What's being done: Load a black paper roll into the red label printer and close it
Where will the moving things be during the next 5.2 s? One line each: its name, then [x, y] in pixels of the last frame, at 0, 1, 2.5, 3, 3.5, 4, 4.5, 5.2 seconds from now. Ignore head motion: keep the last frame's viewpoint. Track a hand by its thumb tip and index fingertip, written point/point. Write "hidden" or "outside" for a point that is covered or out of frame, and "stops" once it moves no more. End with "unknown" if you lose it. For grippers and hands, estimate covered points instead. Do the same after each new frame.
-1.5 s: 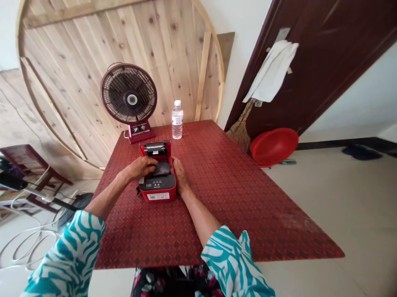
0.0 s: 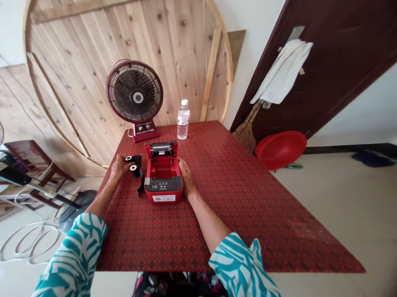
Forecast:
black paper roll with white core: [136, 171] [115, 167] [163, 174] hidden hidden hidden hidden [163, 174]
left hand: [134, 163]/[128, 158] [115, 162]/[124, 159] [153, 178]/[160, 179] [144, 176]/[153, 169] [142, 175]/[149, 169] [147, 179]/[148, 166] stops

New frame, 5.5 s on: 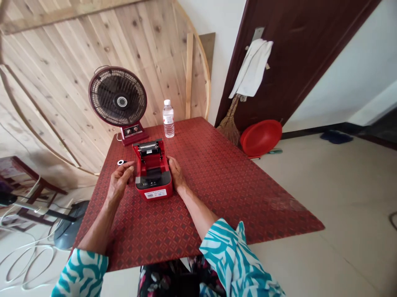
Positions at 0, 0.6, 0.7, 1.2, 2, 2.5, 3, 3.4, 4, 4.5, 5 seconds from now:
black paper roll with white core: [122, 163] [122, 163] [122, 163] [122, 163] [122, 163] [126, 165] [131, 167] [152, 170] [154, 172] [151, 173] hidden
black paper roll with white core: [153, 172] [152, 170] [152, 169] [154, 166] [124, 182] stops
left hand: [136, 169]/[137, 165] [154, 172]/[157, 170] [153, 173]/[157, 170] [153, 168]/[155, 162] [122, 179]/[120, 175] unknown
right hand: [170, 159]/[165, 157] [169, 159]/[164, 157] [169, 159]/[164, 157] [168, 160]/[163, 157] [169, 161]/[164, 158] [169, 161]/[164, 158] [168, 161]/[163, 158] [168, 161]/[163, 158] [169, 160]/[165, 158] [167, 143]/[159, 146] [171, 159]/[163, 163]

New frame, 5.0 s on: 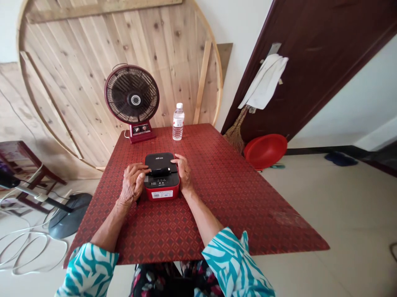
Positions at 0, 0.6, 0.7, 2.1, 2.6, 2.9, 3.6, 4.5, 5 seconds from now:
black paper roll with white core: hidden hidden hidden [160, 171] [160, 171] [160, 170] [160, 168] [134, 165] [133, 164]
left hand: [142, 174]/[151, 171] [140, 171]/[140, 163] [142, 174]/[141, 164] [148, 178]/[145, 169] [147, 171]/[145, 167] [155, 166]/[155, 165] [157, 170]/[165, 169] [134, 167]/[130, 161] [126, 181]/[123, 171]
right hand: [180, 160]/[170, 163] [181, 161]/[175, 156] [180, 161]/[174, 157] stops

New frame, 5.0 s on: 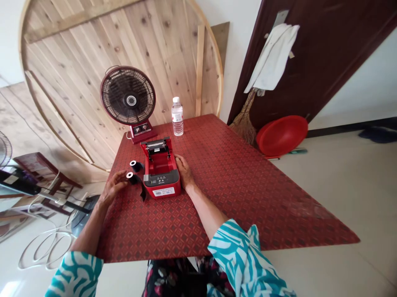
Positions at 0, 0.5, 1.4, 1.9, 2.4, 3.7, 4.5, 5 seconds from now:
black paper roll with white core: [132, 177] [135, 163] [162, 169] [159, 171] hidden hidden [159, 164] [160, 166]
left hand: [129, 182]/[127, 173] [133, 166]/[135, 159] [154, 166]/[161, 175] [149, 176]/[157, 175] [141, 173]/[153, 172] [147, 180]/[150, 168] [143, 173]/[145, 165] [160, 166]/[162, 164]
right hand: [176, 158]/[172, 156] [176, 158]/[172, 156] [177, 158]/[173, 155] [177, 142]/[168, 145] [179, 158]/[171, 163] [179, 158]/[173, 156] stops

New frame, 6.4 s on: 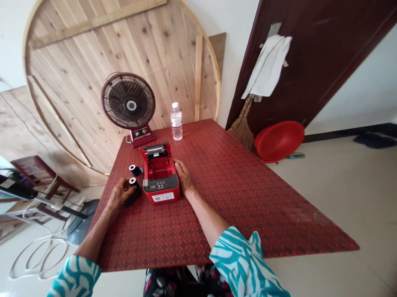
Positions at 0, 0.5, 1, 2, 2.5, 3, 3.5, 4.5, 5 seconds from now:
black paper roll with white core: [135, 170] [134, 170] [142, 171] [160, 171] [161, 174] [156, 176] hidden hidden hidden
left hand: [137, 187]/[132, 182] [136, 174]/[132, 168] unknown

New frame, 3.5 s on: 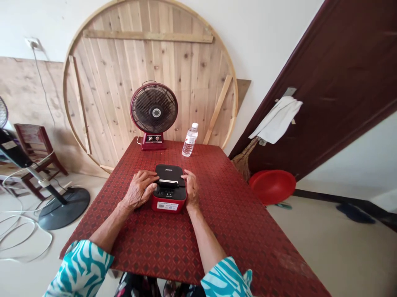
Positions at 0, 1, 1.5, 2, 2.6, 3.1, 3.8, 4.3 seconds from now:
left hand: [155, 184]/[161, 178] [153, 180]/[156, 176] [154, 185]/[154, 172] [155, 187]/[157, 171] [154, 187]/[152, 165] [155, 183]/[158, 176] [166, 183]/[170, 184] [165, 180]/[171, 177]

